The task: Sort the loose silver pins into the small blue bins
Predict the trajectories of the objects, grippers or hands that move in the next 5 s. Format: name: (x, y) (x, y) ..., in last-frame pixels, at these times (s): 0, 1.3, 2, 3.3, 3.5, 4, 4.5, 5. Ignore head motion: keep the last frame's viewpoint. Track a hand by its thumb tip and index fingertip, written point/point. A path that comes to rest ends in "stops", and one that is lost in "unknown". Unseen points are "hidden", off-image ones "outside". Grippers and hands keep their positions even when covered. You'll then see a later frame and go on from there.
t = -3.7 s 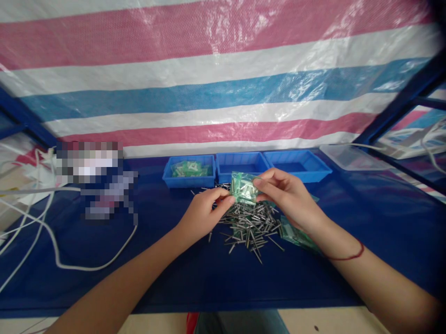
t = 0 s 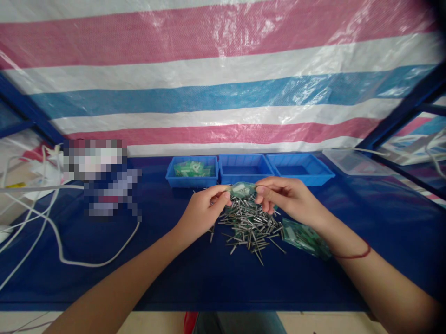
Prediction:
small green plastic bag: (242, 191) (176, 152) hidden hidden hidden hidden hidden hidden
small green plastic bag: (316, 244) (316, 244) (316, 244) (262, 195) (263, 188) (257, 202) (247, 190) (244, 182)
left hand: (230, 196)/(235, 193) (167, 156)/(168, 149) (199, 173)/(197, 172) (250, 201)/(249, 192) (247, 206)/(244, 205) (260, 216)/(254, 200) (238, 192)/(241, 194) (233, 185)/(235, 190)
right hand: (258, 192)/(253, 194) (260, 190)/(255, 190) (259, 195)/(254, 199) (256, 189)/(248, 191) (249, 191)/(250, 192) (259, 190)/(254, 189) (252, 188)/(253, 178) (254, 187)/(255, 193)

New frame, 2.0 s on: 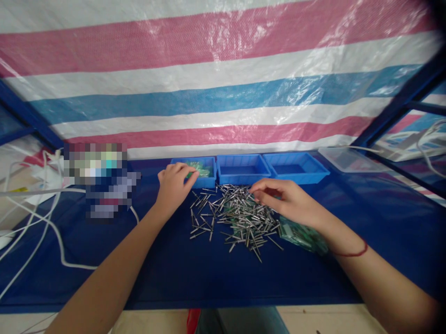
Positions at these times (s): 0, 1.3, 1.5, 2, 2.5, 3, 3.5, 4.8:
small green plastic bag: (314, 240) (258, 193) (259, 187) (253, 200) (244, 190) (240, 181) (246, 184) (201, 169)
small green plastic bag: (293, 231) (293, 231) (293, 231) (293, 231) (293, 231) (293, 231) (293, 231) (270, 214)
left hand: (198, 175)/(196, 173) (248, 200)/(247, 192) (245, 206)/(243, 205) (258, 215)/(252, 199) (236, 192)/(239, 193) (231, 185)/(233, 190) (233, 184)/(236, 184) (212, 172)/(209, 170)
right hand: (256, 194)/(252, 198) (254, 189)/(246, 191) (247, 190)/(247, 192) (257, 189)/(252, 188) (249, 188)/(250, 177) (251, 186)/(252, 193) (259, 178)/(253, 180) (259, 227)/(251, 204)

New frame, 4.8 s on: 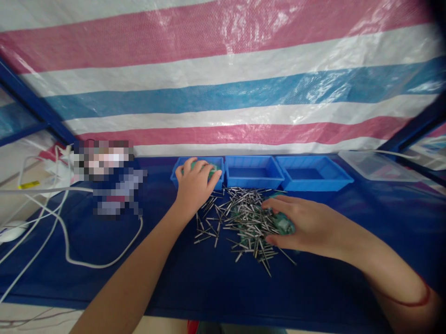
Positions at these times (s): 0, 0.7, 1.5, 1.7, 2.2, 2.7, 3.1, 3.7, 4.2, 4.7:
small green plastic bag: (282, 223) (288, 212) (260, 187) (259, 185) (256, 184) (254, 190) (218, 160) (206, 168) (206, 168) hidden
left hand: (220, 173)/(216, 171) (252, 202)/(250, 189) (252, 199)/(254, 202) (246, 192)/(247, 195) (244, 190)/(248, 192) (243, 189)/(242, 186) (205, 163)/(207, 163) (176, 161)/(176, 161) (193, 165)/(193, 170) (219, 176)/(218, 166)
right hand: (270, 236)/(261, 210) (288, 195)/(276, 196) (274, 187)/(271, 189) (273, 184)/(271, 188) (274, 182)/(266, 182) (267, 192)/(264, 186) (274, 185)/(275, 171) (272, 188)/(271, 173) (290, 196)/(284, 199) (283, 217)/(272, 197)

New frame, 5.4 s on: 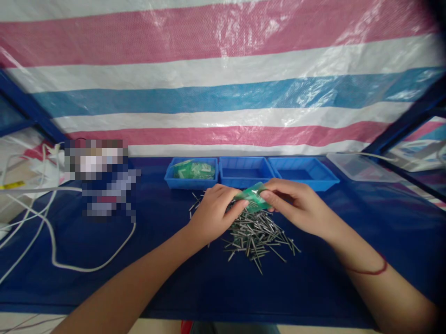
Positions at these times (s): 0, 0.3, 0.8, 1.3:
small green plastic bag: (252, 198) (249, 192) (252, 187) (247, 192)
left hand: (247, 204)/(245, 200) (236, 192)/(235, 204) (235, 190)/(237, 192) (235, 191)/(236, 184)
right hand: (263, 198)/(257, 201) (260, 199)/(260, 200) (264, 186)/(260, 187) (259, 192)/(258, 190)

